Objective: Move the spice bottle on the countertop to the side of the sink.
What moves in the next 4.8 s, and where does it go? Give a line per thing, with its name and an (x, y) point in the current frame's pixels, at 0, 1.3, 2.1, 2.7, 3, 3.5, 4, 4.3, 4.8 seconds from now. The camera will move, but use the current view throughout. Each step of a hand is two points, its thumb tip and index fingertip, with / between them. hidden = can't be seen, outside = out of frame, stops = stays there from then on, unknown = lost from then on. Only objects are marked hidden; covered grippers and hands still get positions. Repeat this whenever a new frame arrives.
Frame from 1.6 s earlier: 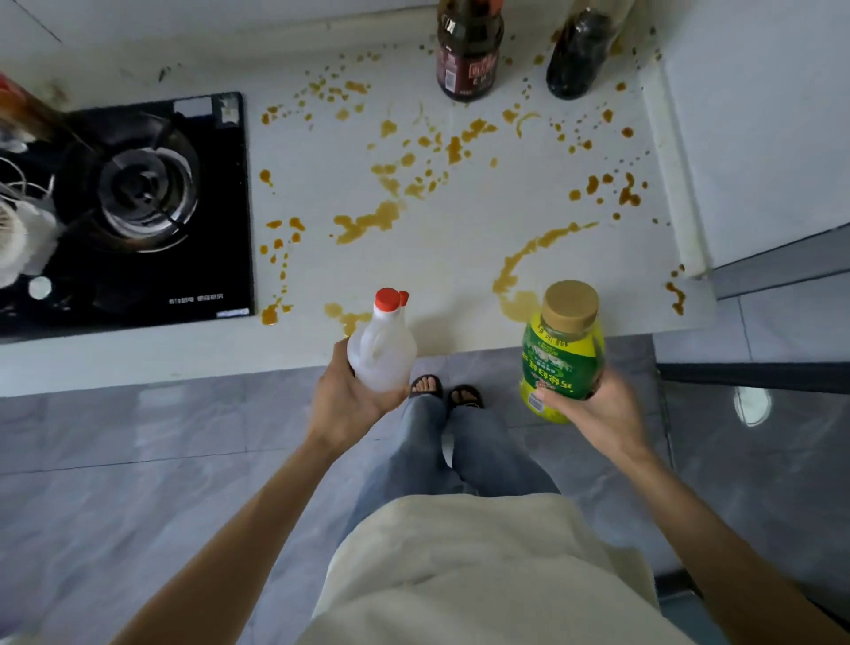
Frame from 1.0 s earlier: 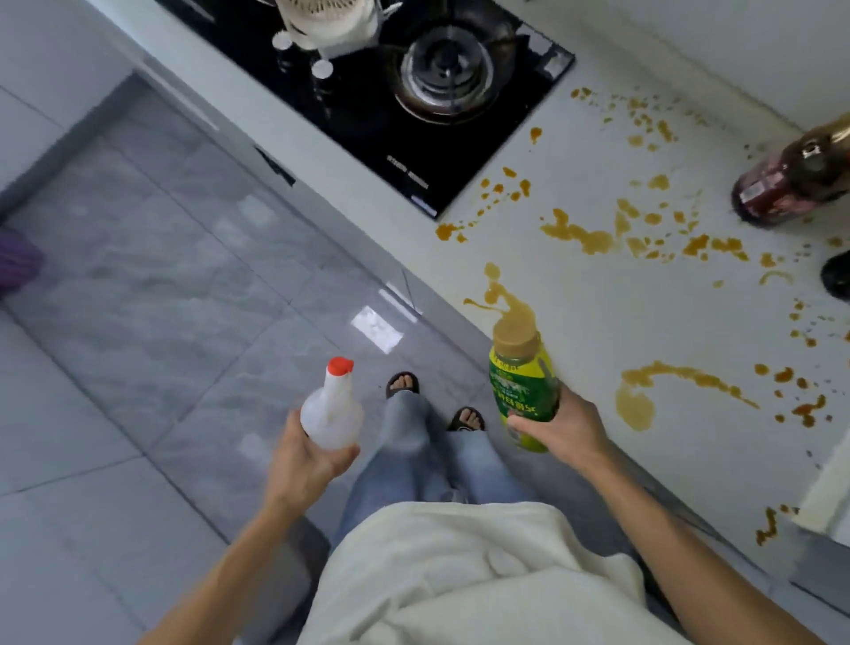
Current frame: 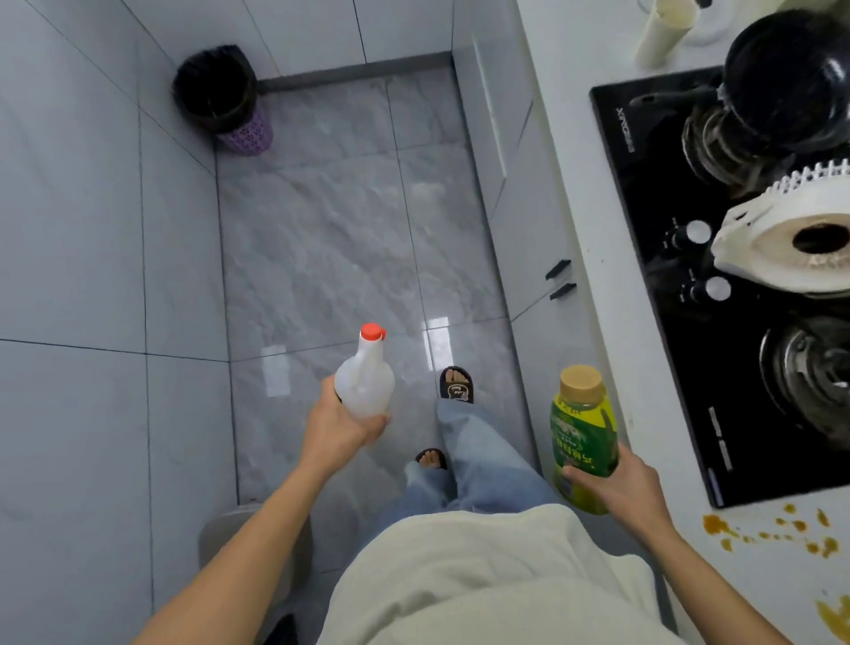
white translucent bottle with red cap: (364, 378) (278, 45) outside outside outside outside outside outside outside
green and yellow bottle with gold cap: (584, 438) (485, 106) outside outside outside outside outside outside outside
left hand: (388, 420)/(353, 382) (299, 90)/(275, 70) (262, 12)/(250, 15) outside outside outside outside outside outside
right hand: (562, 474)/(583, 447) (468, 141)/(489, 133) outside outside outside outside outside outside outside

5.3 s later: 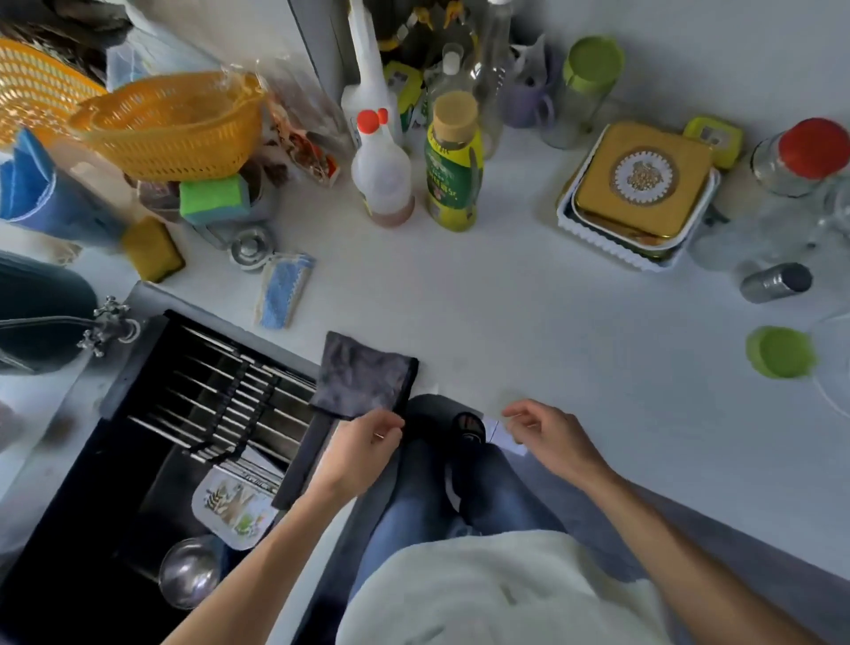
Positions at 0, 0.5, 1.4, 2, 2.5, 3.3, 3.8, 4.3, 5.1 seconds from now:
left hand: (395, 435)/(404, 429) (399, 475)/(409, 484) (619, 562)/(611, 560) (714, 572)/(693, 567) outside outside outside outside outside
right hand: (513, 427)/(502, 420) (562, 507)/(555, 500) outside outside outside outside outside outside outside

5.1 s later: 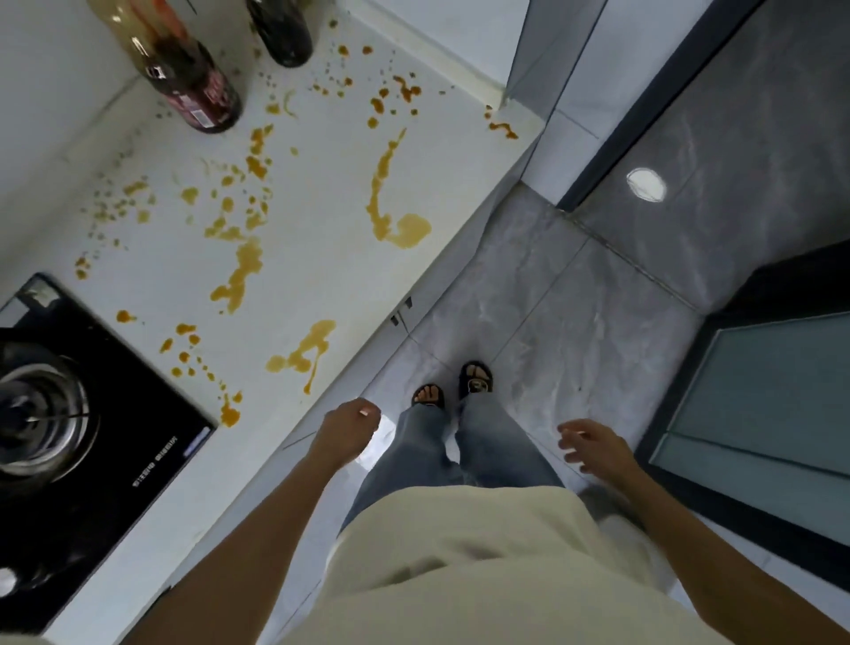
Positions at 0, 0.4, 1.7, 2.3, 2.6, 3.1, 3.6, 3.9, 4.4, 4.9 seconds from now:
dark sauce bottle with brown cap and red handle: (175, 66) (175, 66) (175, 66) (170, 76) (202, 130) (286, 270) (321, 370) (381, 476) (515, 639) outside
clear bottle of dark sauce with red cap: (280, 29) (280, 29) (280, 29) outside (323, 37) (442, 153) (454, 206) (407, 265) (323, 467) (298, 501)
left hand: (368, 413)/(378, 422) (390, 362)/(404, 363) (217, 64)/(122, 71) (223, 75)/(149, 78) (258, 128)/(182, 134) (337, 267)/(256, 268) (375, 352)/(298, 376) (421, 443)/(363, 486) (526, 600)/outside outside
right hand: (566, 433)/(561, 433) (584, 338)/(578, 342) (248, 22)/outside (268, 37)/outside (317, 89)/(325, 44) (435, 195)/(437, 147) (473, 241)/(452, 195) (444, 294)/(410, 258) (369, 504)/(316, 489) (338, 549)/(288, 536)

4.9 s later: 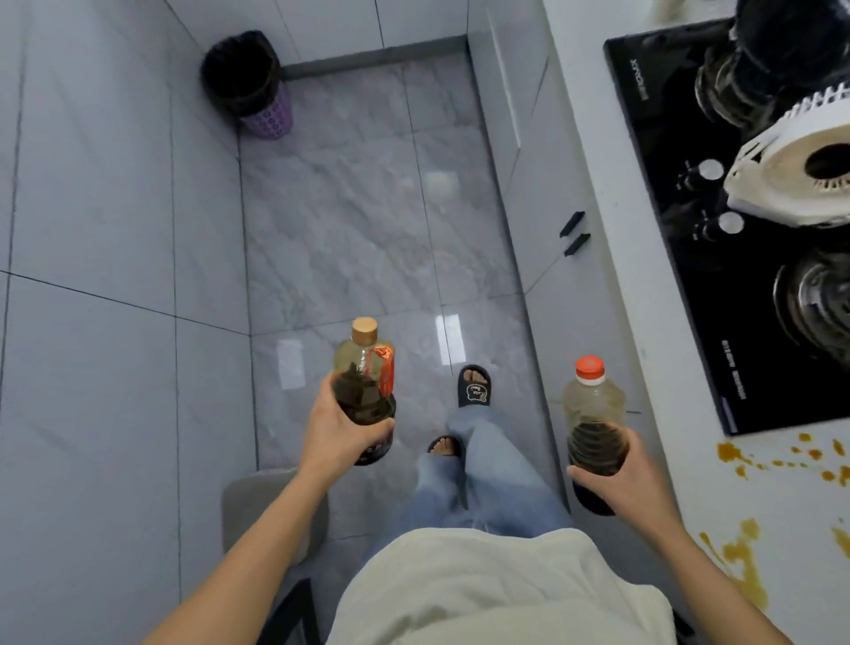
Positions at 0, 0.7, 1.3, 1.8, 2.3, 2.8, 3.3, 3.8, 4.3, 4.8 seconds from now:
dark sauce bottle with brown cap and red handle: (364, 390) (313, 280) (291, 112) (308, 1) outside outside outside outside outside outside
clear bottle of dark sauce with red cap: (595, 431) (509, 167) (484, 85) (487, 5) outside outside outside outside outside outside
left hand: (393, 427)/(354, 379) (348, 304)/(303, 278) (314, 141)/(284, 112) (331, 31)/(301, 3) outside outside outside outside outside outside
right hand: (567, 475)/(601, 436) (490, 209)/(517, 180) (463, 117)/(491, 97) (468, 37)/(491, 19) outside outside outside outside outside outside

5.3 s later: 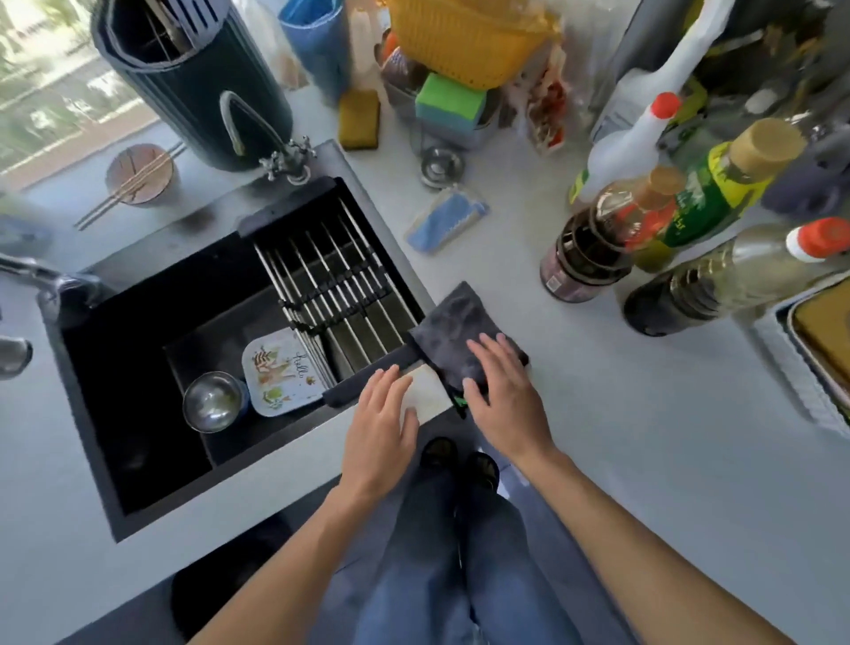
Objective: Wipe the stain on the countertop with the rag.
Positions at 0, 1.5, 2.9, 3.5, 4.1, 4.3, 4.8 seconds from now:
dark gray rag: (462, 339) (606, 526) outside outside outside outside outside
left hand: (409, 408)/(407, 377) (428, 510)/(420, 509) outside outside outside outside outside
right hand: (470, 378)/(474, 342) (603, 530)/(610, 549) outside outside outside outside outside

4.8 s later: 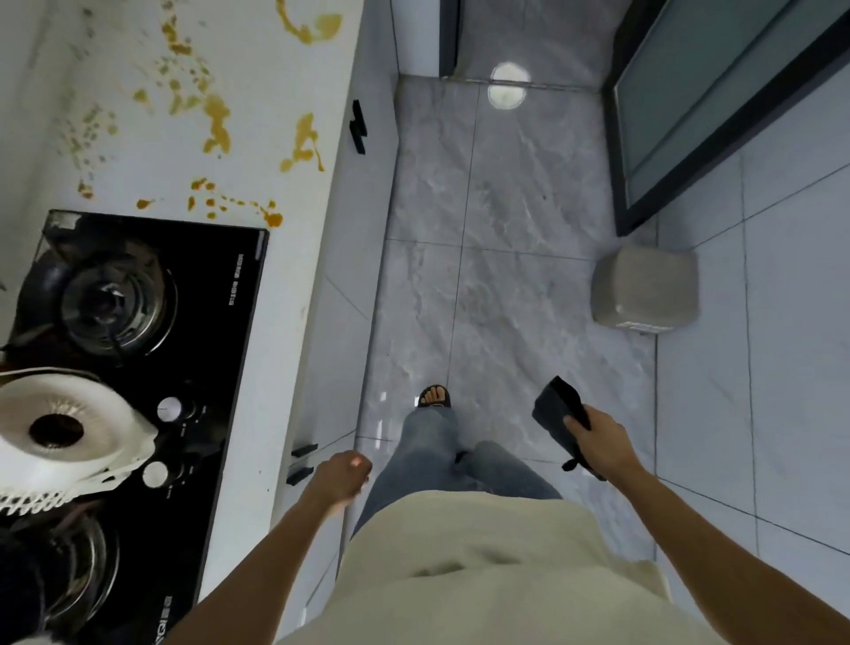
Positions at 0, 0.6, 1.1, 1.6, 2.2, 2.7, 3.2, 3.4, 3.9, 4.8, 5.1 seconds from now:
dark gray rag: (563, 419) (608, 327) (504, 165) (441, 144) (258, 124) (282, 153) (288, 179) (252, 186) (256, 171) (217, 163) (214, 119)
left hand: (363, 466)/(364, 477) (410, 301)/(407, 313) (393, 342)/(396, 354) (352, 253)/(363, 254) (303, 234)/(281, 240) (309, 231)/(283, 244) (306, 231)/(282, 245) (308, 231)/(281, 247) (312, 235)/(283, 248) (308, 227)/(286, 248) (308, 224)/(282, 231)
right hand: (570, 418)/(567, 422) (618, 333)/(618, 341) (509, 165)/(513, 173) (447, 141)/(451, 149) (281, 132)/(251, 132) (299, 183)/(268, 172) (304, 205)/(278, 206) (269, 215)/(236, 213) (281, 200)/(244, 196) (235, 191)/(205, 187) (230, 150)/(200, 143)

